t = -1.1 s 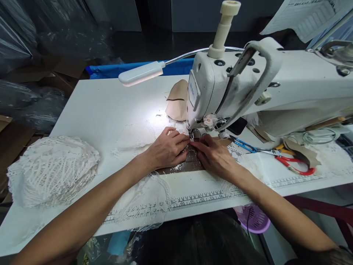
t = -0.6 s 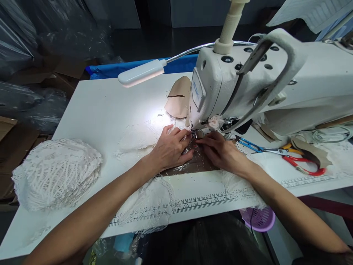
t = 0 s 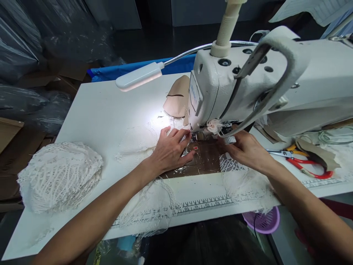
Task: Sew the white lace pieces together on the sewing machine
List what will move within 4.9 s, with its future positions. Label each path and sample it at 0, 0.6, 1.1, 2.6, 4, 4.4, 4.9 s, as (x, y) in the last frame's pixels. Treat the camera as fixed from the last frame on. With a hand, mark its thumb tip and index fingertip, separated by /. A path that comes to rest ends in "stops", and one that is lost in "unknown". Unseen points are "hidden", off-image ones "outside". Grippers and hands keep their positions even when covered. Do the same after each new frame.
blue thread snips: (249, 145) (248, 143) (254, 143) (212, 149) (194, 153) (194, 153) (195, 160)
white lace cup piece: hidden (156, 132) (153, 138) (182, 160) (185, 178) (180, 181) (178, 180)
beige foam cup with slit: (177, 98) (169, 104) (171, 107) (167, 125) stops
left hand: (195, 152)/(193, 138) (193, 149)/(182, 139) (177, 157)/(174, 150) (188, 174)/(192, 168) (184, 163)/(171, 163) (179, 162)/(176, 167) (183, 164)/(177, 157)
right hand: (221, 140)/(218, 143) (258, 144)/(248, 138) (255, 146)/(251, 148) (198, 152)/(202, 166) (194, 147)/(199, 162) (196, 149)/(197, 162) (195, 154)/(203, 168)

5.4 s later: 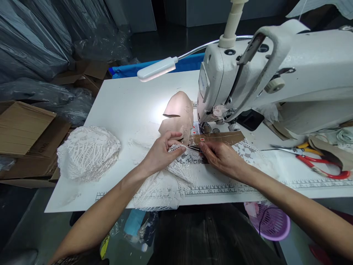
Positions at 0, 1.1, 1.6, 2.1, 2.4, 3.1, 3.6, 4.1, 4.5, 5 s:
blue thread snips: (197, 149) (197, 149) (231, 148) stops
white lace cup piece: (181, 163) (181, 163) (190, 160) (197, 164) (204, 165) (208, 168) (209, 181) (205, 178) (207, 176) (201, 174)
left hand: (187, 149)/(183, 137) (186, 148)/(182, 132) (181, 152)/(182, 132) (170, 180)/(171, 165) (179, 177)/(171, 173) (146, 182)/(140, 172) (210, 182)/(212, 160) (206, 170)/(208, 164) (207, 176)/(206, 164) (179, 170)/(181, 159)
right hand: (199, 146)/(207, 159) (193, 145)/(197, 154) (195, 160)/(190, 154) (205, 156)/(203, 158) (213, 158)/(214, 159) (220, 168)/(214, 157) (214, 189)/(211, 174) (216, 185)/(209, 172) (220, 166)/(215, 167) (217, 163)/(212, 164)

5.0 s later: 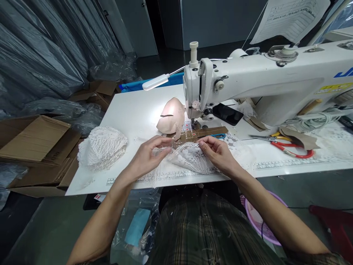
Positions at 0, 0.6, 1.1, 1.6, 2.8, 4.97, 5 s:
white lace cup piece: (161, 172) (161, 172) (148, 170) (151, 170) (148, 160) (162, 162) (162, 163)
left hand: (171, 150)/(173, 144) (145, 163)/(145, 159) (138, 160)/(138, 155) (144, 165)/(139, 167) (150, 153)/(152, 149) (141, 157)/(140, 161) (141, 158)/(140, 161)
right hand: (198, 143)/(197, 147) (161, 182)/(152, 174) (158, 185)/(153, 180) (167, 186)/(160, 182) (197, 151)/(198, 151) unknown

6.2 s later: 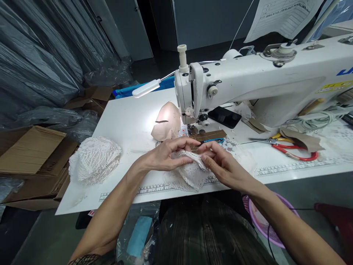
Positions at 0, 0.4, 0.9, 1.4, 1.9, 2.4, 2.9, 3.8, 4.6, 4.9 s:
white lace cup piece: (194, 169) (186, 172) (183, 170) (185, 169) (184, 168) (183, 168) (187, 170) (186, 170) (187, 166) (186, 170)
white lace cup piece: (189, 171) (183, 173) (180, 172) (182, 171) (182, 170) (181, 169) (185, 172) (184, 172) (185, 167) (184, 172)
left hand: (194, 162)/(202, 147) (182, 167)/(182, 165) (176, 165)/(171, 166) (177, 163)/(171, 144) (174, 159)/(173, 144) (172, 159)/(172, 145) (181, 168)/(180, 162) (179, 163)/(171, 158) (178, 156)/(173, 145) (186, 166)/(183, 160)
right hand: (201, 159)/(196, 155) (192, 168)/(189, 167) (191, 164)/(193, 165) (190, 159)/(192, 162) (193, 162)/(191, 163) (194, 161)/(192, 161) (194, 161)/(193, 162) (192, 163)/(197, 161) (193, 159)/(192, 152) (188, 161)/(188, 157)

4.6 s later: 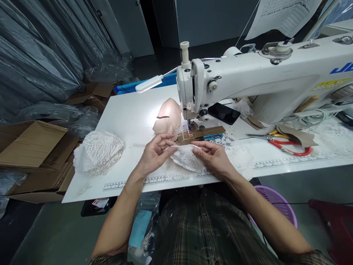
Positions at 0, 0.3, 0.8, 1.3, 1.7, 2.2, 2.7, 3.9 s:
blue thread snips: (211, 137) (211, 137) (211, 137) (203, 135) (196, 137) (182, 140) (182, 142) hidden
white lace cup piece: (186, 158) (186, 161) (173, 159) (176, 156) (175, 158) (175, 157) (176, 157) (86, 152)
white lace cup piece: (185, 159) (184, 163) (171, 161) (174, 158) (173, 160) (173, 159) (173, 159) (88, 155)
left hand: (178, 149)/(174, 138) (186, 157)/(183, 152) (172, 141)/(174, 144) (173, 143)/(174, 143) (173, 143)/(174, 138) (172, 143)/(174, 138) (172, 143)/(174, 138) (82, 139)/(83, 139)
right hand: (193, 151)/(191, 145) (188, 153)/(188, 150) (205, 132)/(204, 131) (208, 136)/(204, 135) (196, 141)/(199, 143) (184, 143)/(186, 149) (186, 145)/(190, 153) unknown

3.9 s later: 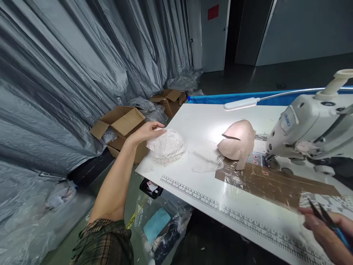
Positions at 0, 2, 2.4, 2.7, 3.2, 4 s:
blue thread snips: hidden hidden (182, 126) (191, 127) (198, 125) hidden
left hand: (168, 132)/(166, 131) (186, 131)/(184, 134) (184, 129)/(185, 131) (178, 137)/(184, 130) stops

